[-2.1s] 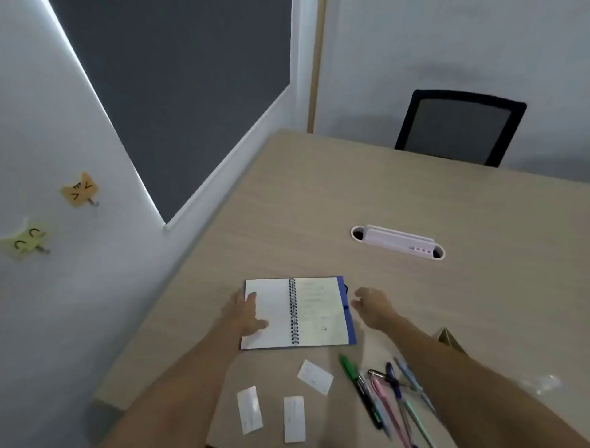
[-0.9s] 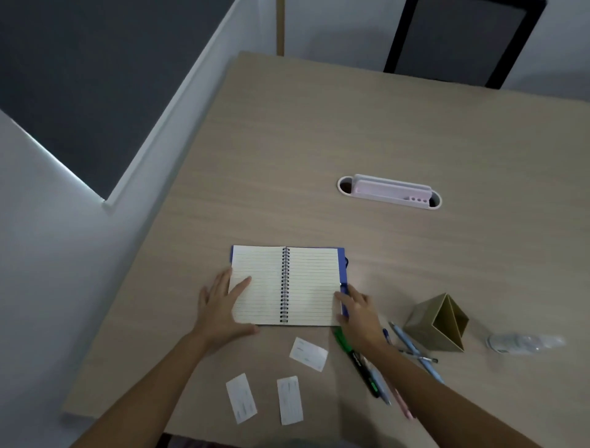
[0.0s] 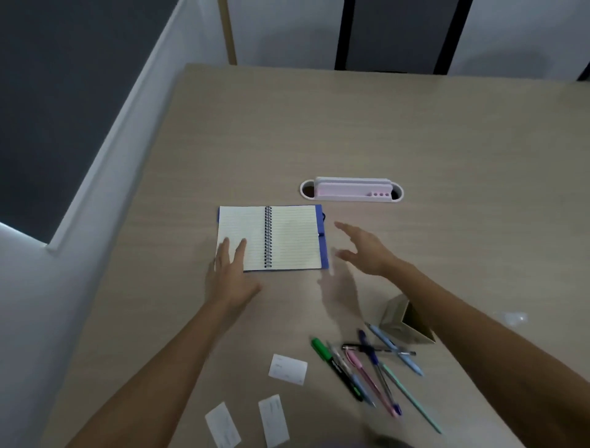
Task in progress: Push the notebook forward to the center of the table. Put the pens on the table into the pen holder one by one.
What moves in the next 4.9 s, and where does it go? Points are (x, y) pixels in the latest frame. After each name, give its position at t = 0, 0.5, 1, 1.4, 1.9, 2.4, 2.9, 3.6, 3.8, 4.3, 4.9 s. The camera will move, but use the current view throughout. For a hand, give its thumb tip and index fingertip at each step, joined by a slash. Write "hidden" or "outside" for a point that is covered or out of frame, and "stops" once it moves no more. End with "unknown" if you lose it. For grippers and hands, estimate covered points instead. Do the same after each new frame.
green and black marker: (336, 369) (345, 380) (447, 337) (448, 318) (435, 347) stops
black pen: (378, 349) (378, 349) (416, 373) (502, 328) (476, 340) stops
gray and pale blue pen: (352, 375) (352, 375) (352, 375) (352, 375) (352, 375) (353, 359) (422, 316) (427, 326) stops
light blue pen: (395, 349) (395, 349) (395, 349) (395, 349) (395, 349) (395, 362) (486, 342) (446, 334) (441, 341) (444, 346) (449, 352)
pink pen: (370, 381) (370, 381) (370, 381) (370, 381) (370, 381) (370, 381) (370, 381) (370, 381) (368, 398) (386, 321) (415, 329)
teal pencil with pink end: (408, 395) (408, 395) (408, 395) (408, 395) (408, 395) (408, 395) (408, 395) (408, 395) (408, 395) (420, 386) (544, 357)
left hand: (260, 283)/(243, 243) (326, 348)/(321, 341) (407, 312)/(402, 313) (423, 304)/(419, 299) (338, 350)/(326, 342) (334, 335)/(335, 329) (411, 287)/(409, 285) (361, 359)/(351, 345) (356, 360)/(350, 353) (368, 311)/(370, 304) (412, 312)/(418, 302)
right hand: (337, 252)/(338, 222) (401, 375)/(387, 361) (418, 378)/(408, 363) (485, 316)/(477, 315) (439, 350)/(436, 341) (411, 363)/(405, 343) (475, 338)/(470, 339) (431, 334)/(429, 333) (433, 340)/(437, 326) (423, 378)/(415, 369) (488, 319)/(484, 325)

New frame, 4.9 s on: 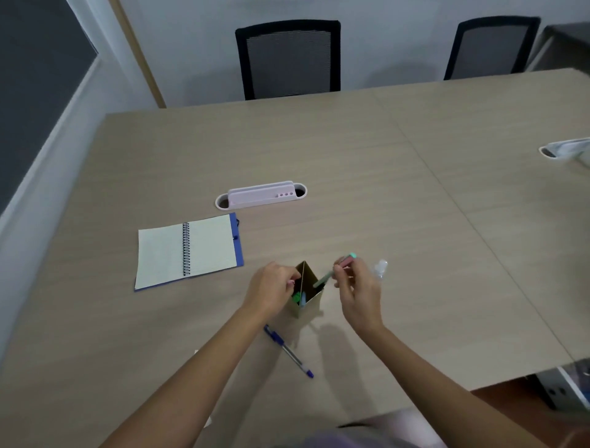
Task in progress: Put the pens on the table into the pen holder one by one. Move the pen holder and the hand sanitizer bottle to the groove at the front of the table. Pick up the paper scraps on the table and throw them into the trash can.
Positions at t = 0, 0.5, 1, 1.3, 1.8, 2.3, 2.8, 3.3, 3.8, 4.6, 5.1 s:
pink pen: (250, 224) (248, 185) (248, 185) (248, 185) (248, 185) (248, 185) (248, 185) (248, 185) (248, 185) (248, 185) hidden
teal pencil with pink end: (335, 271) (257, 197) (257, 197) (257, 197) (257, 197) (257, 197) (257, 197) (257, 197) (257, 197) (257, 197) hidden
dark blue capped ballpoint pen: (289, 352) (290, 351) (239, 266) (293, 257) (248, 184) stops
gold pen holder: (305, 289) (305, 289) (296, 276) (307, 282) (294, 289) (272, 209) (265, 201) stops
clear hand sanitizer bottle: (379, 271) (379, 271) (379, 271) (379, 271) (379, 271) (379, 271) (379, 271) (379, 271) (346, 244) (289, 200) (289, 200)
left hand: (293, 278)/(300, 269) (276, 323)/(264, 319) (225, 255)/(219, 246) (293, 246)/(292, 237) (259, 288)/(277, 287) (245, 204)/(260, 207) (244, 197)/(258, 204) (277, 293)/(270, 274) (284, 300)/(272, 279) (285, 300)/(274, 278) (158, 371)/(160, 350)
right hand: (339, 265)/(337, 271) (326, 297)/(326, 266) (310, 305)/(299, 267) (311, 304)/(307, 266) (300, 311)/(298, 275) (272, 224)/(279, 204) (265, 215)/(280, 190) (332, 308)/(331, 305) (335, 257)/(344, 260) (295, 228)/(303, 215) (248, 295)/(247, 293)

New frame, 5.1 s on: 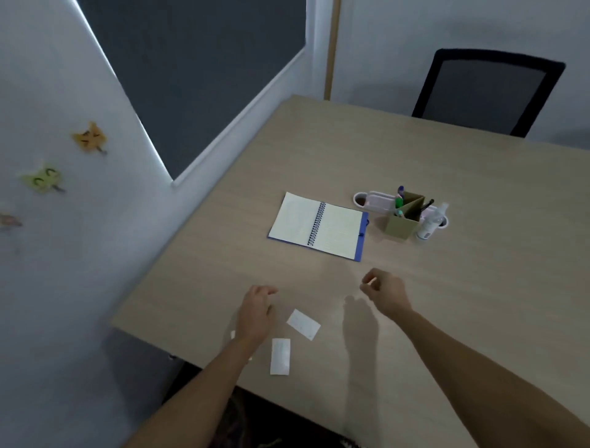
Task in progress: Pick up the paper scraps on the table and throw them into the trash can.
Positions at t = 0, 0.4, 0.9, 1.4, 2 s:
white paper scrap: (234, 336) (239, 347) (239, 352) (236, 367) (194, 427)
white paper scrap: (303, 324) (298, 324) (308, 327) (313, 335) (270, 363)
left hand: (268, 307)/(275, 293) (242, 347)/(237, 329) (239, 349)/(235, 332) (239, 370)/(235, 361) (201, 425)/(200, 422)
right hand: (363, 289)/(364, 287) (300, 327)/(289, 311) (312, 331)/(307, 321) (319, 338)/(310, 321) (273, 371)/(277, 337)

